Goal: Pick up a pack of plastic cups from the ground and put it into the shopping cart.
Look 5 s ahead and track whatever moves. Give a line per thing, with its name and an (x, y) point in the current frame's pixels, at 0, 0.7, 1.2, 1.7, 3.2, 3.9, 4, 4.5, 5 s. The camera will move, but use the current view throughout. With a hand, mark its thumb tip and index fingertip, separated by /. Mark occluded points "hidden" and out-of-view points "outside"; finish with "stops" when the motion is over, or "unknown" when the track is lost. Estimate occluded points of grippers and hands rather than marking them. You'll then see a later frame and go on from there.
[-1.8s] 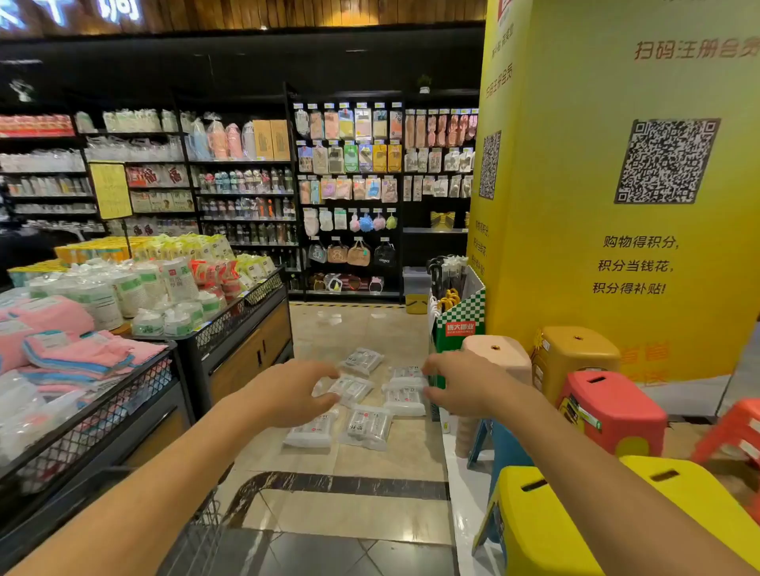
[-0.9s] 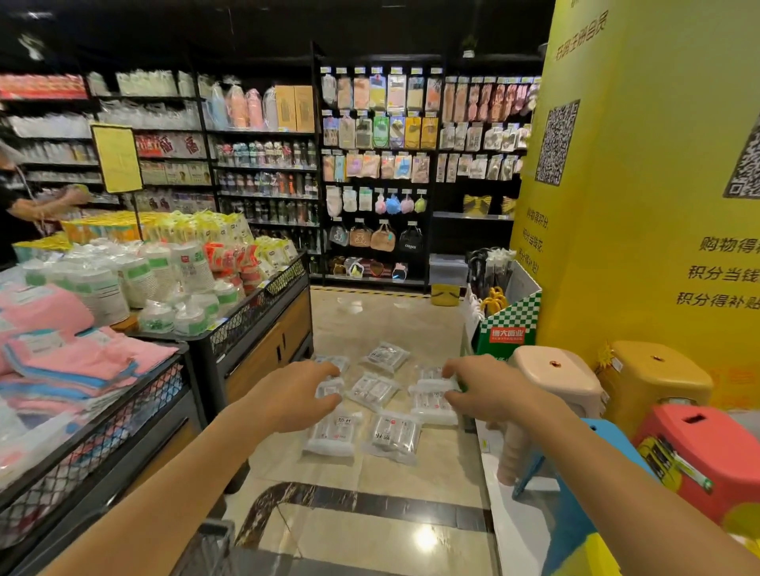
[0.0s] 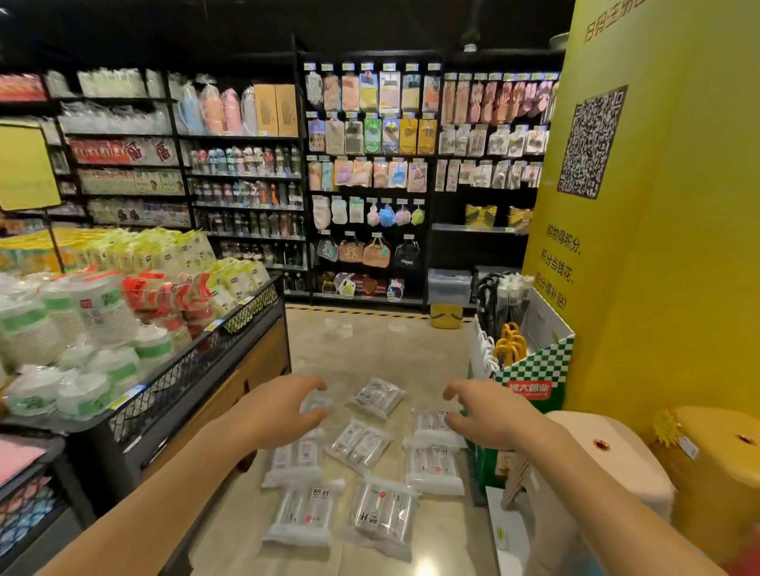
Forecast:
clear pack of plastic cups: (384, 513) (384, 513) (384, 513) (384, 513) (334, 297) (225, 284) (197, 291) outside outside
left hand: (331, 405)/(330, 381) (346, 347)/(349, 338) (351, 379)/(352, 372) (363, 471)/(360, 457) (316, 285)/(309, 273) (206, 273)/(172, 265) (171, 282)/(132, 275) outside outside
right hand: (442, 415)/(441, 393) (405, 352)/(408, 344) (396, 384)/(404, 379) (398, 479)/(405, 473) (356, 285)/(359, 274) (245, 257)/(233, 247) (216, 261)/(200, 251) outside outside

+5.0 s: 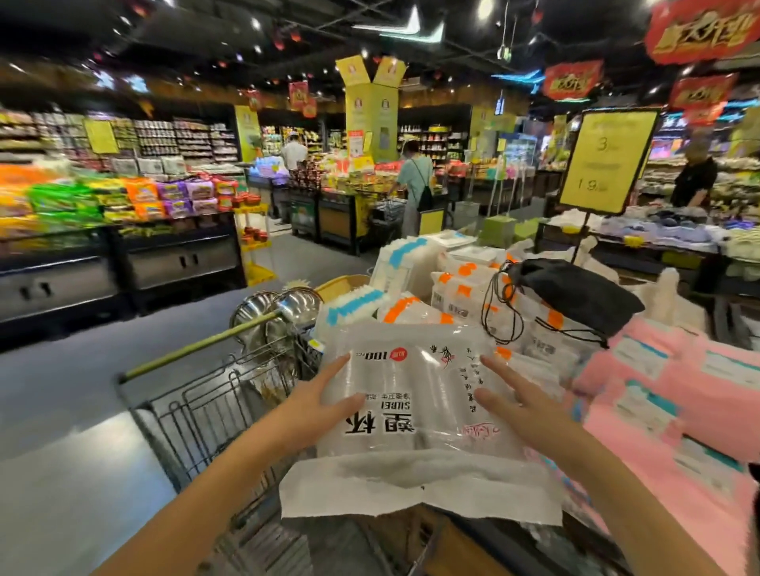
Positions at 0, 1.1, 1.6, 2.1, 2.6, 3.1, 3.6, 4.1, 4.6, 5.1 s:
clear pack of plastic cups: (416, 416) (292, 405) (287, 457) (289, 501) (291, 510) (293, 474) (293, 474) hidden hidden hidden
left hand: (367, 394)/(353, 350) (265, 420)/(240, 399) (272, 473)/(245, 463) (274, 519)/(251, 506) (270, 536)/(256, 521) (264, 457)/(251, 453) (303, 366)/(302, 360) (455, 377)/(459, 365) outside outside
right hand: (473, 386)/(475, 352) (323, 384)/(317, 363) (315, 439)/(305, 418) (317, 481)/(309, 467) (318, 490)/(310, 475) (309, 435)/(305, 430) (348, 356)/(348, 353) (530, 392)/(533, 384) outside unknown

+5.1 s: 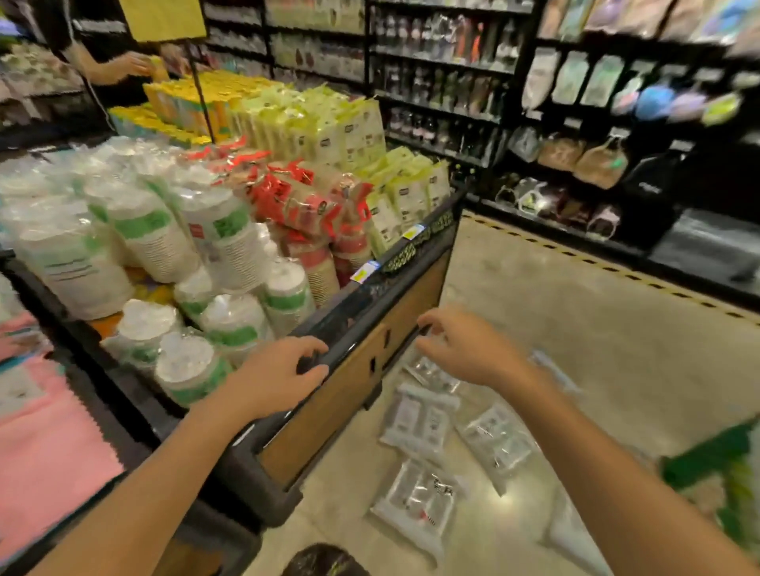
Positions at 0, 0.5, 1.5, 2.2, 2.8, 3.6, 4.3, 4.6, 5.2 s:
clear pack of plastic cups: (418, 501) (418, 501) (419, 498) (456, 408) (467, 217) (260, 188) outside hidden hidden
left hand: (327, 364)/(329, 343) (399, 382)/(405, 367) (411, 473)/(410, 456) (433, 391)/(440, 362) (433, 199)/(434, 161) (180, 189)/(127, 135) unknown
right hand: (415, 337)/(417, 327) (484, 402)/(494, 393) (441, 506)/(455, 491) (487, 415)/(505, 398) (518, 225)/(541, 199) (309, 138)/(300, 104) outside unknown

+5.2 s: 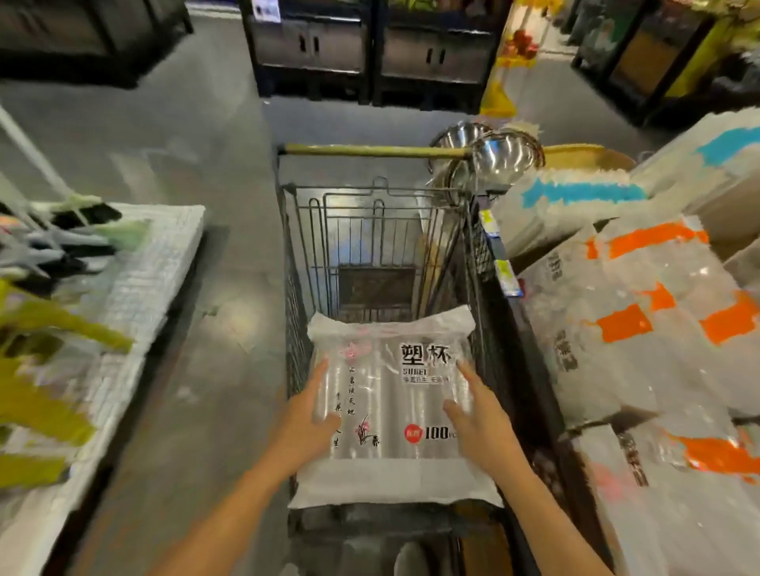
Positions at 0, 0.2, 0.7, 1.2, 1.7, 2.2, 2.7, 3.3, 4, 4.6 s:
clear pack of plastic cups: (393, 406) (385, 415) (381, 447) (379, 448) (398, 440) (398, 440) hidden hidden hidden hidden
left hand: (337, 418)/(332, 360) (341, 428)/(333, 377) (347, 454)/(343, 414) (345, 459)/(340, 418) (379, 322)/(382, 317) (657, 530)/(691, 496) unknown
right hand: (445, 400)/(457, 359) (429, 414)/(437, 380) (419, 448)/(424, 420) (415, 449)/(423, 419) (429, 334)/(439, 320) outside unknown

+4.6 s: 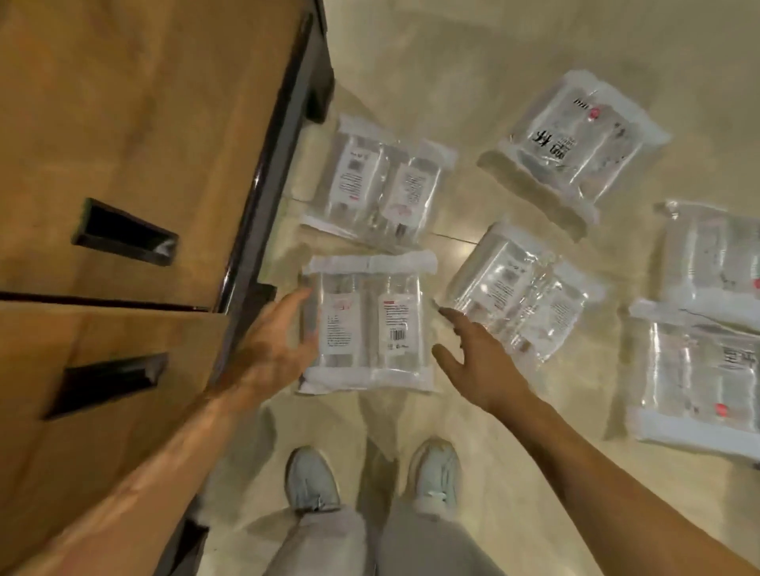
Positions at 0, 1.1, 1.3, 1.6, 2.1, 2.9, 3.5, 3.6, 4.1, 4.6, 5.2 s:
clear pack of plastic cups: (368, 323) hidden hidden hidden hidden hidden hidden hidden hidden hidden outside

